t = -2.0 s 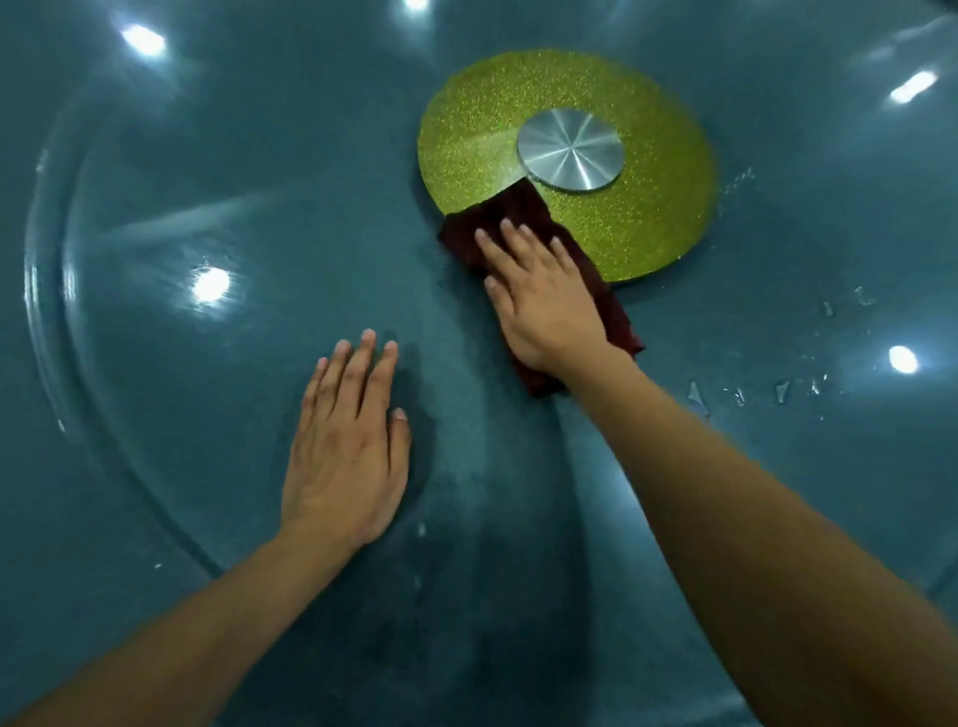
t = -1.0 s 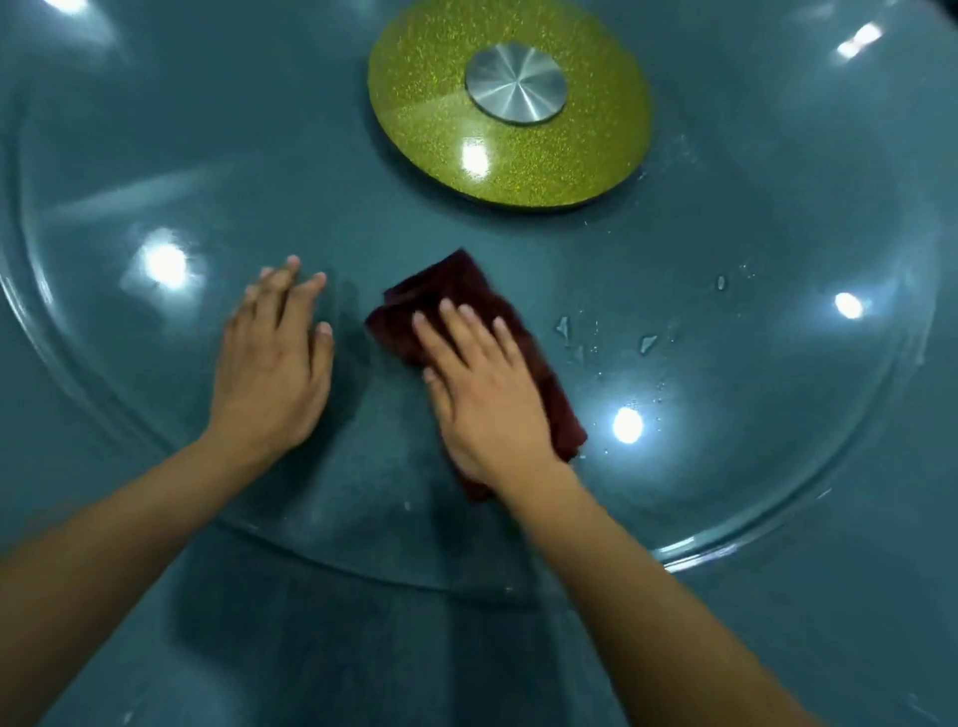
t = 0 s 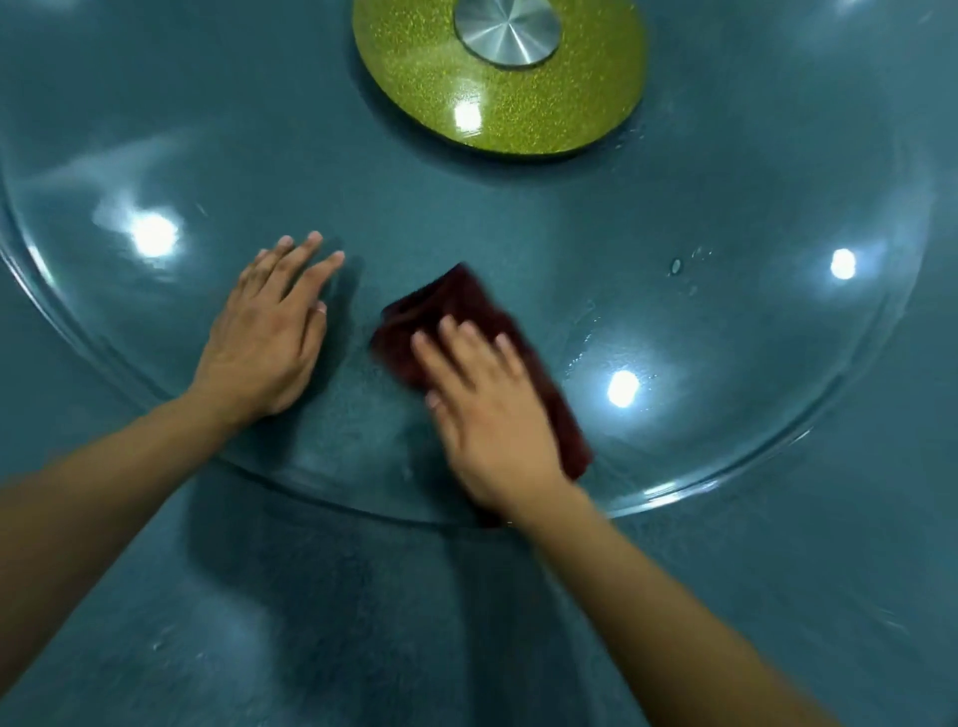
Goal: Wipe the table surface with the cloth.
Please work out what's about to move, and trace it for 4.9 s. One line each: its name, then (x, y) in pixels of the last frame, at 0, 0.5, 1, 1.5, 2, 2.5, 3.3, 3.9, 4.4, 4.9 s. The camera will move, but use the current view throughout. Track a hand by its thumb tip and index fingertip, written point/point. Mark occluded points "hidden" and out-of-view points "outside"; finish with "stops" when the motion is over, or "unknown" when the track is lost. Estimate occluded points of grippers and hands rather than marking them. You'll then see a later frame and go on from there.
dark red cloth: (482, 390) (551, 305) (510, 360) (523, 362) (558, 179) (570, 178) (553, 179) (372, 407) (510, 301) (450, 322)
round glass turntable with gold center: (507, 26) (507, 27) (516, 26) (509, 18) (514, 5) (507, 6) (490, 7) (490, 11) (467, 2) (498, 14)
left hand: (317, 304)/(329, 256) (249, 273)/(274, 226) (325, 307)/(317, 261) (344, 316)/(350, 272) (357, 256)/(348, 214) (281, 204)/(278, 168) (214, 273)/(207, 223) (190, 256)/(182, 211) (239, 330)/(239, 283) (161, 273)/(166, 231)
right hand: (439, 394)/(432, 338) (508, 298)/(516, 251) (465, 362)/(459, 307) (479, 358)/(484, 303) (519, 171)/(518, 127) (531, 165)/(531, 126) (512, 176)/(512, 137) (342, 435)/(302, 388) (464, 299)/(464, 248) (409, 327)/(396, 276)

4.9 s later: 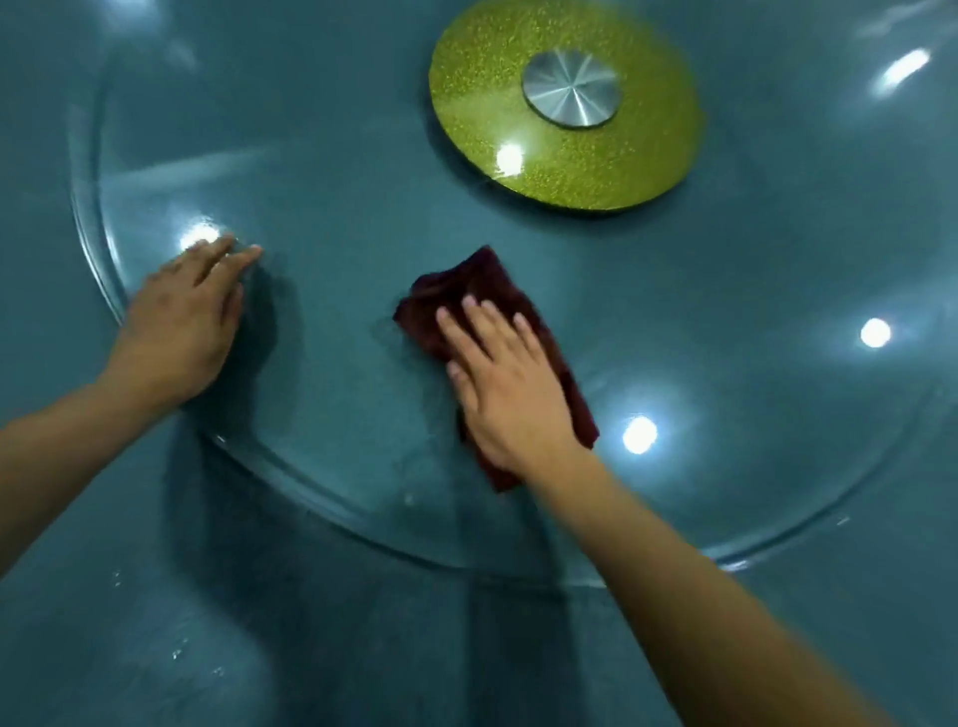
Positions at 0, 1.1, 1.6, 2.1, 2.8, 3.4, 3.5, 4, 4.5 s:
dark red cloth: (497, 364) (639, 237) (474, 462) (660, 307) (684, 85) (685, 72) (688, 80) (591, 161) (438, 323)
round glass turntable with gold center: (572, 87) (579, 81) (585, 83) (584, 69) (569, 80) (571, 81) (571, 83) (568, 65) (575, 71)
left hand: (233, 291)/(243, 253) (444, 321)/(443, 278) (414, 305)/(429, 267) (394, 281)/(395, 245) (387, 123)/(377, 94) (391, 120)/(384, 88) (387, 115)/(378, 82) (361, 176)/(348, 147) (329, 317)/(328, 276)
right hand: (458, 366)/(450, 316) (605, 224)/(614, 187) (423, 469)/(427, 402) (634, 273)/(656, 239) (659, 49)/(681, 30) (657, 39)/(676, 24) (661, 46)/(683, 29) (560, 143)/(568, 105) (399, 314)/(401, 263)

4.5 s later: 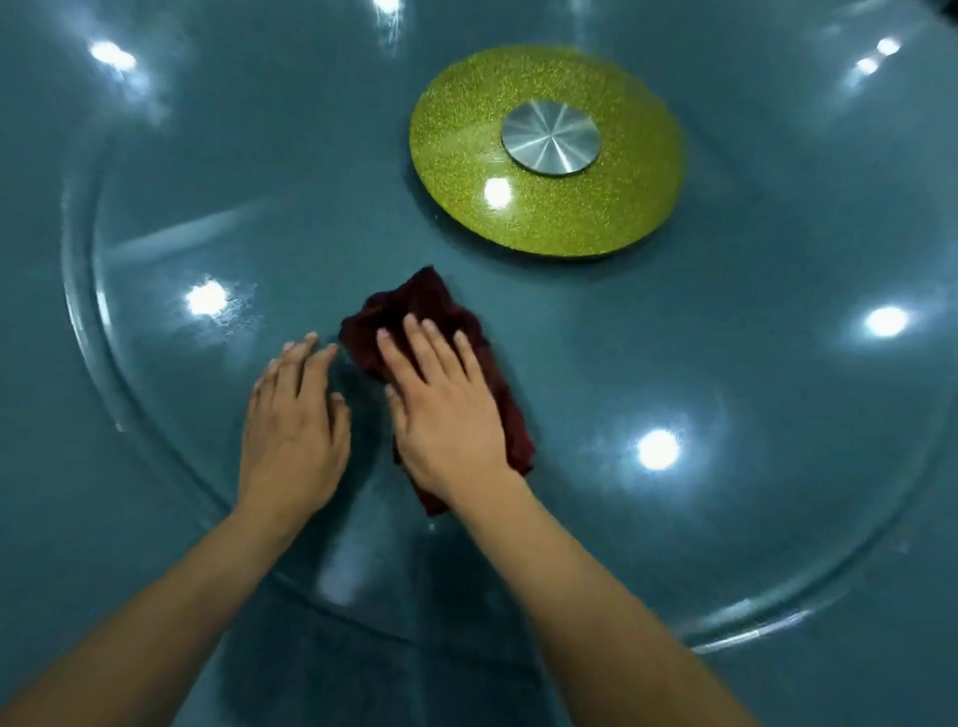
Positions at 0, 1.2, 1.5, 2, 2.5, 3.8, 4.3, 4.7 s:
dark red cloth: (439, 390) (387, 495) (604, 573) (625, 551) (684, 577) (488, 567) (339, 670) outside
round glass turntable with gold center: (551, 136) (552, 135) (547, 133) (545, 131) (550, 136) (545, 228) stops
left hand: (329, 396)/(324, 354) (220, 418)/(214, 388) (300, 435)/(282, 403) (328, 451)/(297, 414) (324, 618)/(327, 533) (236, 588)/(209, 496) (184, 594)/(191, 500) outside
right hand: (399, 386)/(396, 333) (336, 524)/(306, 475) (564, 576)/(543, 515) (583, 541)/(591, 480) (648, 560)/(652, 500) (455, 576)/(460, 497) (306, 678)/(293, 624) outside

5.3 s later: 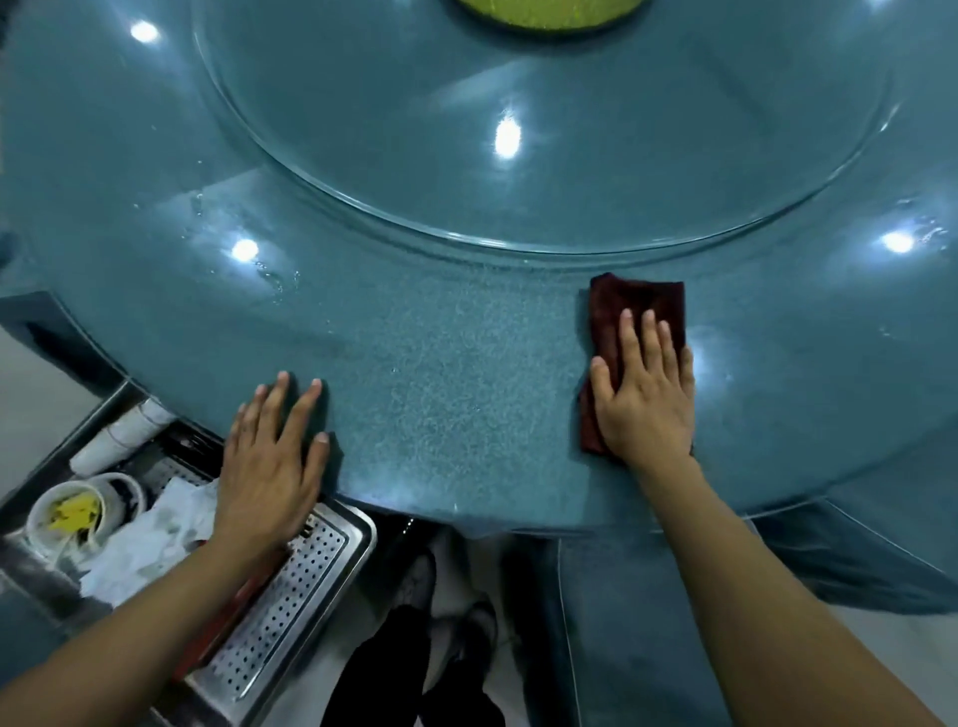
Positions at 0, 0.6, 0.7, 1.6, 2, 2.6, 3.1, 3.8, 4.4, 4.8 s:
dark red cloth: (636, 366) (375, 326) (363, 333) (292, 352) (391, 383) (331, 388) (330, 386) (240, 286) (159, 174) (127, 212)
left hand: (321, 433)/(312, 386) (313, 438)/(306, 383) (292, 442)/(285, 383) (192, 425)/(189, 366) (155, 422)/(173, 367) (77, 391)/(97, 330) (38, 364)/(93, 327) (42, 161)/(74, 141) stops
right hand: (595, 365)/(628, 318) (342, 337)/(357, 290) (329, 345)/(340, 297) (253, 360)/(278, 312) (365, 372)/(407, 336) (302, 372)/(345, 339) (306, 363)/(348, 333) (218, 265)/(276, 254) (124, 154)/(174, 137) (113, 197)/(154, 176)

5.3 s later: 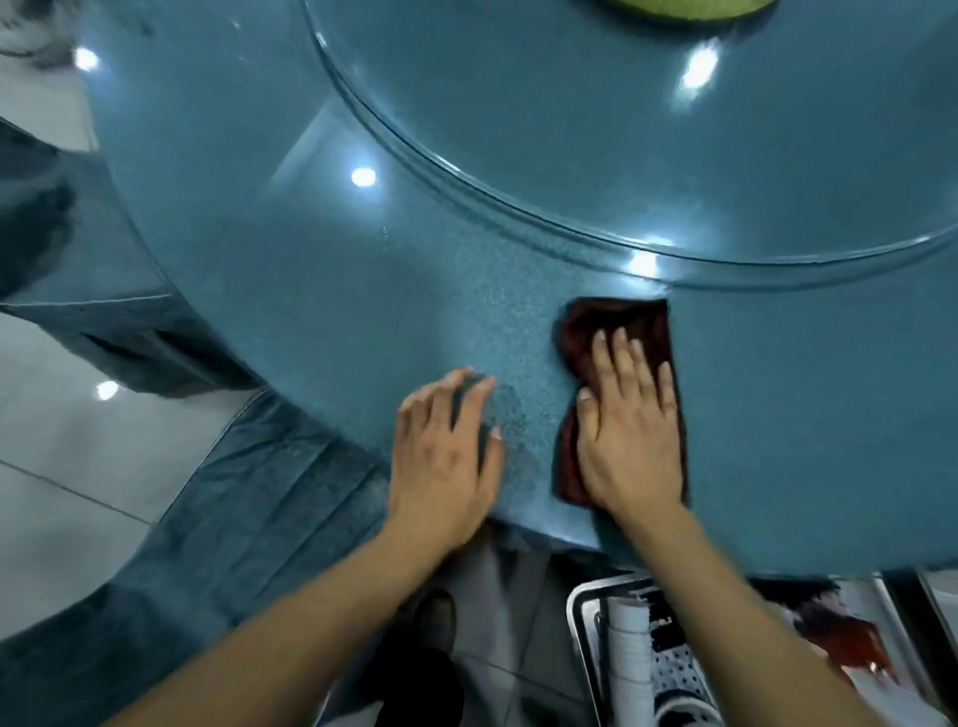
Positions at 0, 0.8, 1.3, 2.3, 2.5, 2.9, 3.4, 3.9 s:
dark red cloth: (620, 399) (401, 393) (590, 320) (526, 307) (320, 233) (605, 339) (324, 285) (313, 200)
left hand: (490, 431)/(481, 385) (312, 314)/(292, 277) (317, 317)/(307, 289) (234, 234)/(246, 200) (229, 230)/(245, 199) (231, 230)/(248, 200) (222, 230)/(247, 201) (133, 109)/(153, 83)
right hand: (591, 396)/(611, 340) (356, 398)/(348, 338) (558, 306)/(592, 266) (491, 288)/(543, 265) (283, 224)/(311, 177) (574, 321)/(625, 300) (291, 265)/(340, 231) (291, 177)/(335, 153)

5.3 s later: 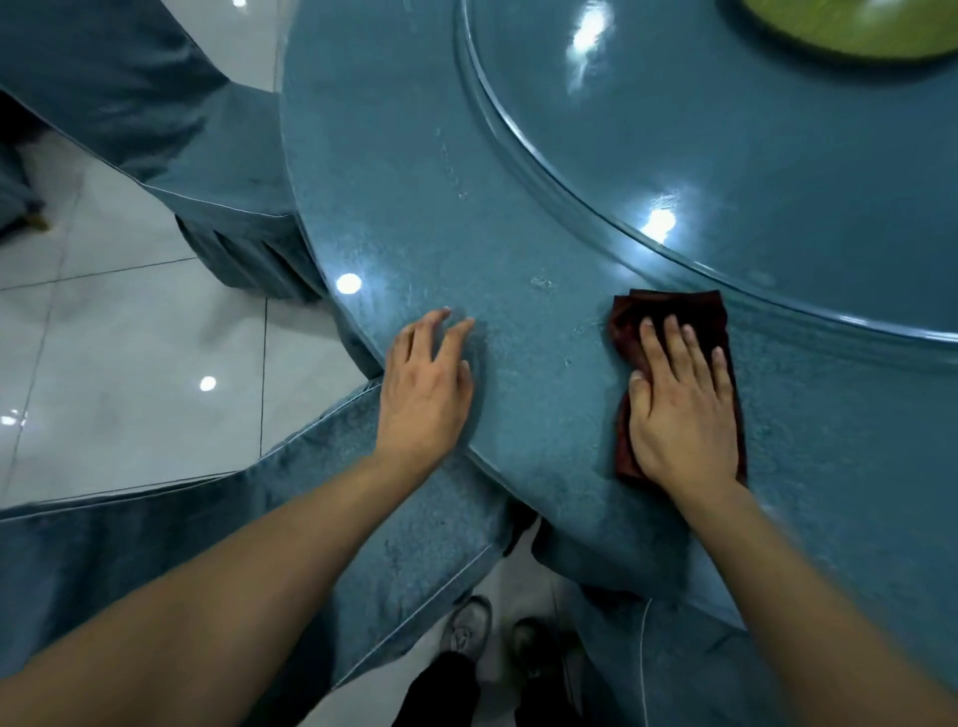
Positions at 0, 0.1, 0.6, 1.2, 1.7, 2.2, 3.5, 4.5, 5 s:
dark red cloth: (677, 385) (672, 386) (613, 350) (577, 306) (556, 369) (730, 368) (840, 451) (624, 457) (439, 352)
left hand: (454, 364)/(457, 326) (450, 358)/(454, 331) (446, 383)/(450, 367) (472, 463)/(488, 441) (533, 563)/(536, 559) (527, 581)/(526, 583) (514, 488)/(505, 488) (386, 563)/(381, 563) (213, 472)/(207, 480)
right hand: (642, 377)/(657, 324) (639, 377)/(656, 326) (580, 341)/(599, 290) (545, 303)/(547, 254) (526, 381)/(504, 332) (704, 366)/(705, 314) (807, 452)/(818, 392) (590, 458)/(607, 398) (406, 344)/(432, 297)

